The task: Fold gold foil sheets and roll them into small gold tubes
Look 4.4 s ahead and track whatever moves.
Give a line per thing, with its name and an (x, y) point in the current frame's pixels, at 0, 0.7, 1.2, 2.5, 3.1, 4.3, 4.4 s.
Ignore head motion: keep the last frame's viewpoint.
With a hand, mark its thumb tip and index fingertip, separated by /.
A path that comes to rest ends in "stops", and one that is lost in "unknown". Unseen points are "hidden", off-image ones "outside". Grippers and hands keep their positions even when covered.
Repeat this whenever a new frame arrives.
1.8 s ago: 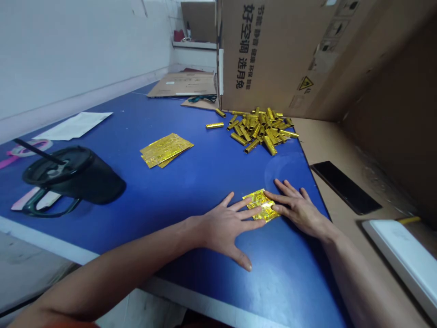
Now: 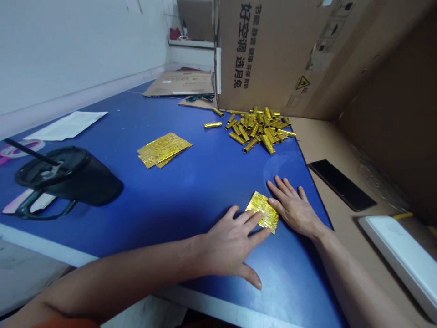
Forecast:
left hand: (270, 290)/(273, 230) (270, 288)/(273, 230) (271, 282)/(273, 230) (276, 284)/(277, 227) (273, 284)/(279, 231) (293, 309)/(283, 231) (302, 310)/(286, 232)

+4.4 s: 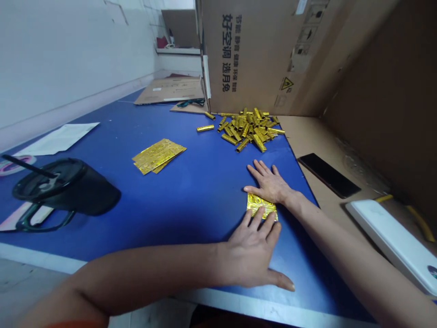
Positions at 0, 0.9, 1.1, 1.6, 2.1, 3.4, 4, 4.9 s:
left hand: (298, 292)/(281, 223) (286, 295)/(284, 226) unknown

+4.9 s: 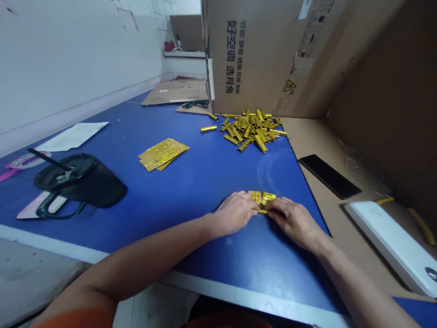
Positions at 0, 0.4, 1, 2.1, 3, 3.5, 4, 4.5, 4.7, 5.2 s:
left hand: (257, 211)/(258, 214) (255, 207)/(256, 210) (256, 206)/(253, 203) (253, 215)/(262, 206) (262, 237)/(266, 204) (262, 241)/(266, 204) (253, 253)/(260, 208) (252, 249)/(260, 209) (260, 229)/(260, 210) (255, 208)/(258, 203)

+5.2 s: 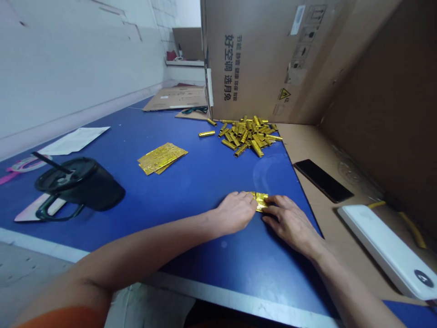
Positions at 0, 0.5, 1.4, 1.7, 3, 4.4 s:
gold foil sheet: (258, 202) (258, 206) (256, 207) (255, 208) (260, 204) (256, 211)
left hand: (250, 212)/(253, 207) (252, 212)/(252, 214) (247, 201)/(251, 204) (248, 202)/(248, 204) (253, 203)/(255, 201) (255, 206)/(258, 213)
right hand: (265, 216)/(260, 212) (266, 211)/(263, 218) (265, 202)/(257, 202) (266, 203)/(262, 207) (269, 199)/(269, 206) (262, 207)/(261, 218)

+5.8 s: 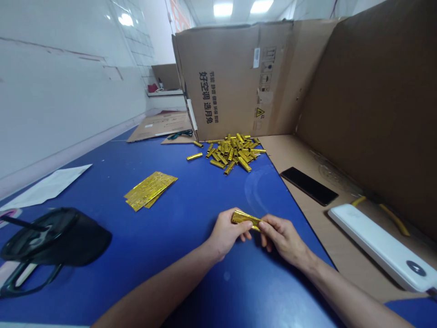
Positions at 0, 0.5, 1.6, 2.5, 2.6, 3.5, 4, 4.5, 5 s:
gold foil sheet: (247, 220) (248, 219) (247, 221) (247, 222) (246, 223) (250, 233) (248, 223) (258, 249) (250, 230)
left hand: (254, 221)/(248, 223) (247, 210)/(247, 218) (241, 206)/(241, 216) (256, 220)/(250, 224) (255, 224)/(249, 226) (253, 229)/(247, 231) (242, 210)/(235, 215) (252, 231)/(249, 234) (246, 215)/(240, 220)
right hand: (260, 222)/(262, 237) (259, 222)/(262, 236) (251, 235)/(259, 246) (254, 227)/(257, 243) (253, 228)/(256, 244) (254, 229)/(262, 245) (260, 221)/(264, 241) (251, 235)/(262, 250) (256, 228)/(267, 245)

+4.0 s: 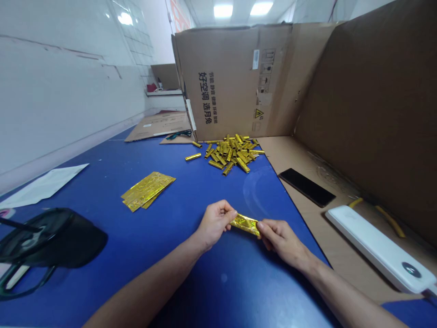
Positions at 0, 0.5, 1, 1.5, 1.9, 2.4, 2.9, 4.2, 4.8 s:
gold foil sheet: (246, 224) (256, 251) (248, 231) (248, 219) (251, 222) (250, 226) (249, 228) (242, 224) (243, 228)
left hand: (240, 211)/(233, 216) (250, 233)/(246, 236) (243, 216)/(237, 221) (242, 218)/(239, 219) (247, 224)/(246, 211) (244, 219)/(246, 219) (243, 221)/(245, 226) (249, 219)/(245, 223) (243, 215)/(238, 219)
right hand: (258, 222)/(261, 242) (249, 237)/(259, 252) (254, 229)/(264, 247) (260, 219)/(253, 221) (262, 220)/(264, 231) (261, 222)/(259, 233) (259, 225)/(256, 236) (249, 233)/(260, 251) (251, 233)/(263, 249)

